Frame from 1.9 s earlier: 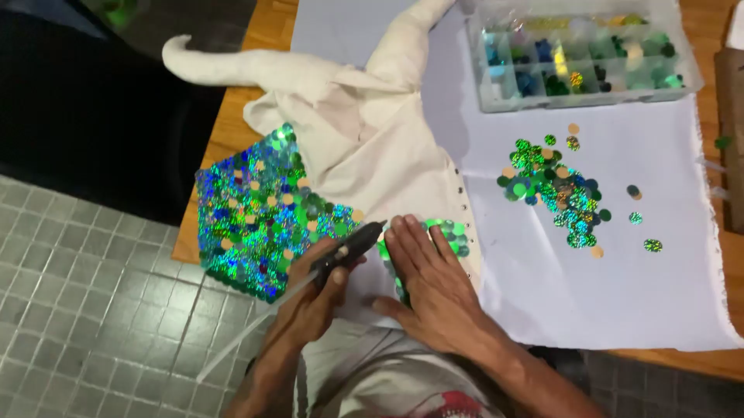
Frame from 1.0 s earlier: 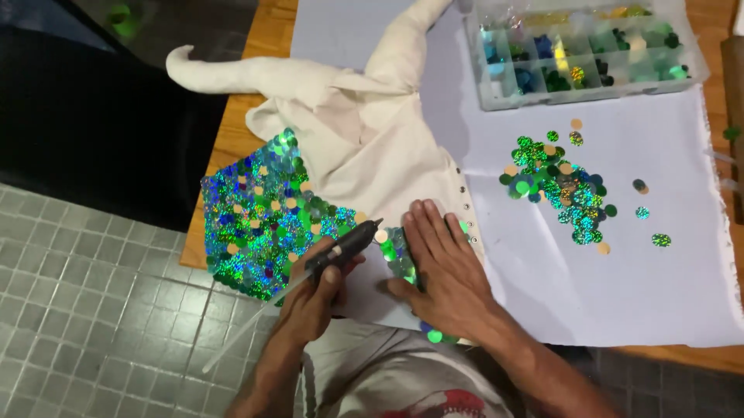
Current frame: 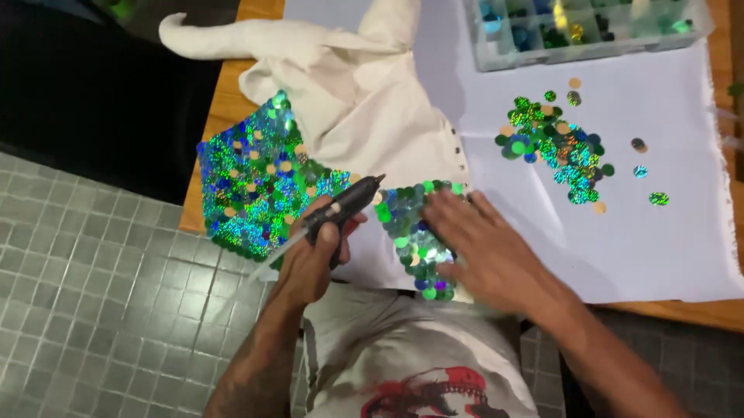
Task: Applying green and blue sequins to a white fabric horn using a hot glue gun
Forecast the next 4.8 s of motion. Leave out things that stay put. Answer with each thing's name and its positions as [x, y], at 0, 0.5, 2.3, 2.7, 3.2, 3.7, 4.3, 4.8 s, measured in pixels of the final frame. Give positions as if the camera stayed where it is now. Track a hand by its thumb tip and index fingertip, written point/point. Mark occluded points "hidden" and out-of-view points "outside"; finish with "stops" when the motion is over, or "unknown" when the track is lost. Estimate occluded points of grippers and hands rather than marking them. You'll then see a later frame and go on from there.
black hot glue gun: [345, 206] [377, 212] [376, 226] [387, 232] [389, 229] [367, 187] [376, 245] [378, 240]
left hand: [333, 223]/[364, 219] [369, 226]/[384, 208] [366, 246]/[387, 221] [380, 250]/[403, 231] [386, 239]/[410, 225] [361, 194]/[363, 169] [373, 257]/[397, 259] [384, 254]/[379, 265]
right hand: [427, 271]/[423, 211] [447, 328]/[441, 260] outside/[724, 266] [484, 259]/[476, 246] [485, 254]/[479, 256] [448, 164]/[459, 144] [567, 142]/[557, 135] [576, 126]/[570, 123]

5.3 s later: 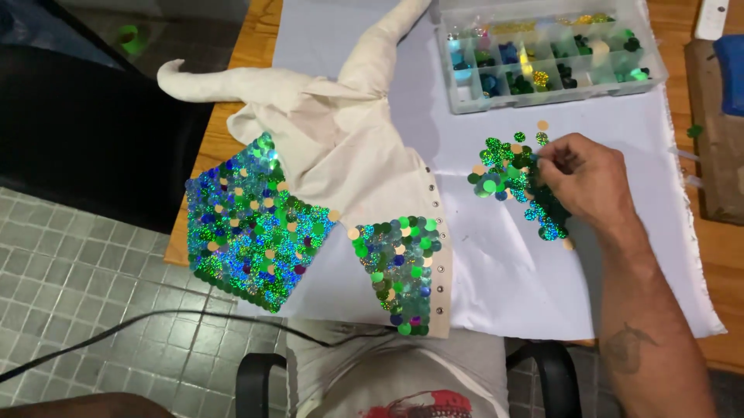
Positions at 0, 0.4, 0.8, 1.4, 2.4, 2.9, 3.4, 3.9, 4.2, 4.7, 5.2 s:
black hot glue gun: [367, 248] [379, 231] [407, 217] [406, 213] [411, 212] [413, 216] [394, 218] [365, 241] stops
peach-gold round sequin: hidden hidden hidden [549, 148] [546, 151] [546, 153] [533, 164] [437, 218] stops
right hand: [548, 165]/[543, 159] [535, 163]/[541, 162] [542, 153]/[542, 152] [550, 150]/[548, 145] [550, 151]/[548, 150] [549, 153]/[546, 151] [541, 164]/[538, 162] [442, 220]/[442, 214] [436, 217]/[435, 210] [443, 212]/[447, 204] [490, 172]/[489, 168]

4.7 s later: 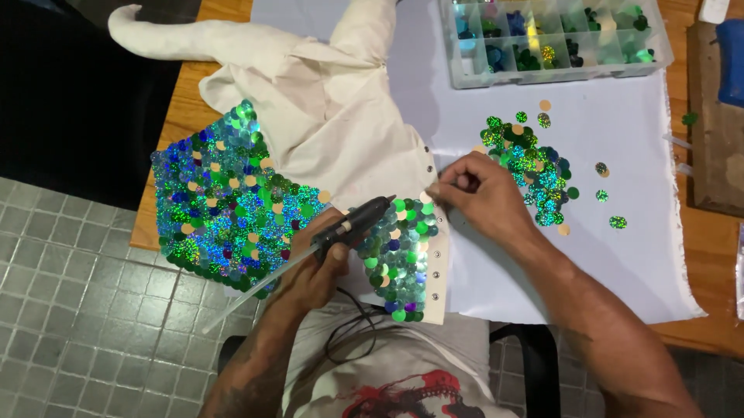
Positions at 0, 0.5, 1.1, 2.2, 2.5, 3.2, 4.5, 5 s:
black hot glue gun: [355, 223] [358, 224] [369, 219] [394, 202] [387, 206] [351, 220] stops
dark green round sequin: hidden hidden [511, 158] [482, 171] [446, 191] [414, 198] stops
left hand: [340, 244]/[355, 250] [341, 243]/[358, 247] [366, 231]/[361, 236] [407, 205]/[369, 221] [386, 218]/[363, 223] [339, 234]/[350, 240] stops
right hand: [437, 195]/[441, 187] [486, 153]/[487, 150] [518, 162]/[516, 160] [484, 171]/[482, 169] [453, 190]/[452, 186] [417, 198]/[421, 191] [483, 165]/[485, 160] [488, 159]/[488, 154]

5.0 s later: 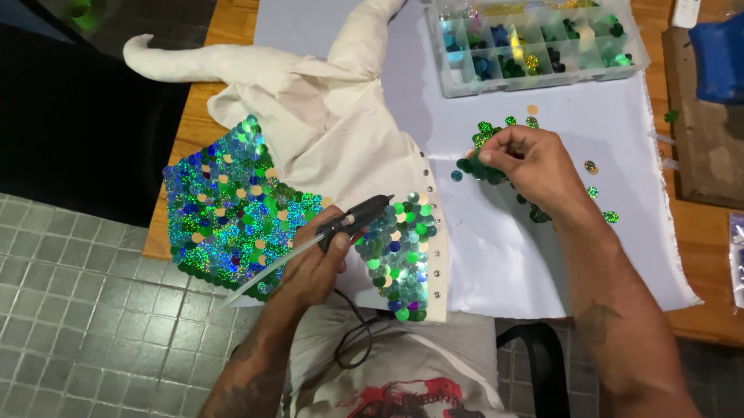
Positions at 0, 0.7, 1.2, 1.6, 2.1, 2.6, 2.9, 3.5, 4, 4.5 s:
black hot glue gun: [355, 219] [383, 202] [382, 207] [356, 223] [355, 224] [353, 228] [356, 225] [360, 207] [368, 203] [369, 209]
green round sequin: [477, 159] [424, 185] [418, 195] [403, 201] stops
blue-grey round sequin: hidden hidden hidden hidden hidden hidden [481, 174] [484, 167] [472, 161] [436, 175]
left hand: [348, 228]/[356, 241] [393, 205]/[358, 222] [388, 206]/[357, 224] [349, 234]/[356, 244] [341, 242]/[364, 241] [341, 244]/[364, 244] [345, 241]/[366, 240] [367, 212]/[342, 231] [375, 205]/[343, 223] [385, 208]/[345, 224]
right hand: [481, 160]/[481, 155] [429, 186]/[428, 182] [423, 189]/[422, 186] [409, 199]/[412, 196] [403, 202]/[407, 195] [490, 172]/[491, 163] [483, 183]/[484, 171] [491, 169]/[486, 164] [479, 161]/[475, 156] [443, 177]/[440, 174]

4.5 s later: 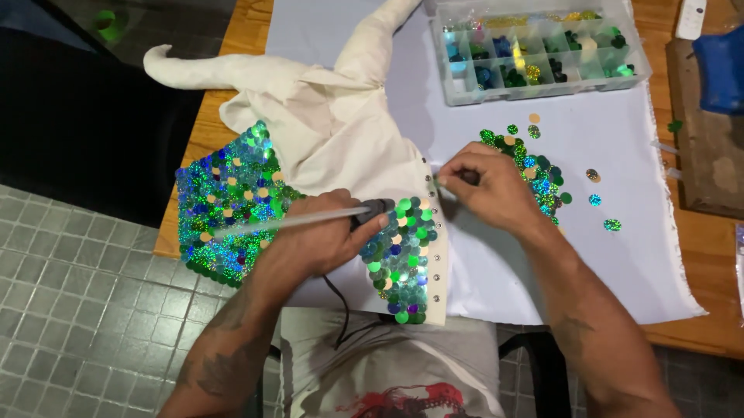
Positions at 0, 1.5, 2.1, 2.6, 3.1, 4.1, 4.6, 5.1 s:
black hot glue gun: [371, 211] [348, 225] [353, 215] [363, 211] [350, 207] [335, 233] [346, 238] [353, 235]
blue-grey round sequin: [436, 179] [397, 206] stops
teal round sequin: hidden [475, 193] [439, 183] [401, 203] [390, 205] stops
left hand: [385, 210]/[347, 226] [338, 246]/[346, 249] [356, 220]/[330, 234] [370, 212]/[339, 228] [359, 209]/[330, 224] [334, 237]/[326, 254] [353, 241]/[341, 254] [351, 246]/[341, 257]
right hand: [444, 182]/[441, 179] [481, 195]/[488, 182] [450, 183]/[448, 185] [406, 201]/[409, 202] [399, 202]/[397, 204] [390, 210]/[395, 202] [491, 166]/[490, 160] [495, 178]/[495, 173]

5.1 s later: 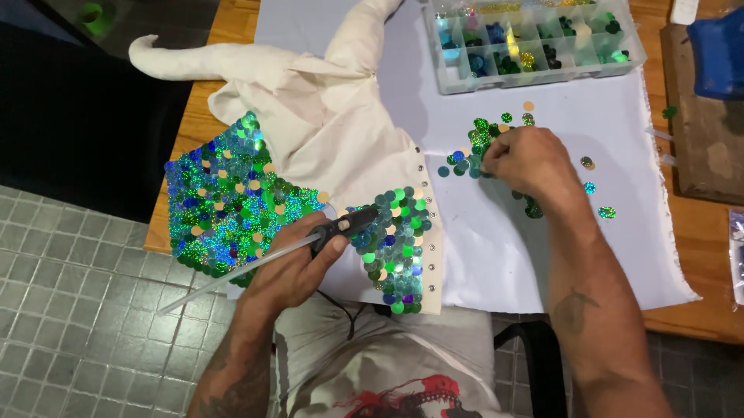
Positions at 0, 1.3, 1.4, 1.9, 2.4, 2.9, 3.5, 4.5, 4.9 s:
black hot glue gun: [345, 225] [334, 215] [334, 215] [329, 210] [339, 200] [345, 201] [322, 213] [315, 219] [317, 222]
peach-gold round sequin: hidden hidden hidden [470, 154] [441, 159] [422, 170] [368, 196] stops
left hand: [344, 236]/[334, 247] [341, 221]/[322, 234] [341, 220]/[321, 233] [339, 214]/[316, 228] [343, 206]/[318, 222] [361, 202]/[325, 222] [325, 226]/[311, 232] [310, 233]/[311, 241] [310, 234]/[310, 242]
right hand: [488, 167]/[489, 162] [468, 157]/[464, 141] [464, 161]/[461, 147] [476, 152]/[477, 151] [444, 154]/[443, 154] [427, 170]/[427, 168] [374, 196]/[377, 192] [382, 189]/[391, 185] [465, 177]/[471, 165]

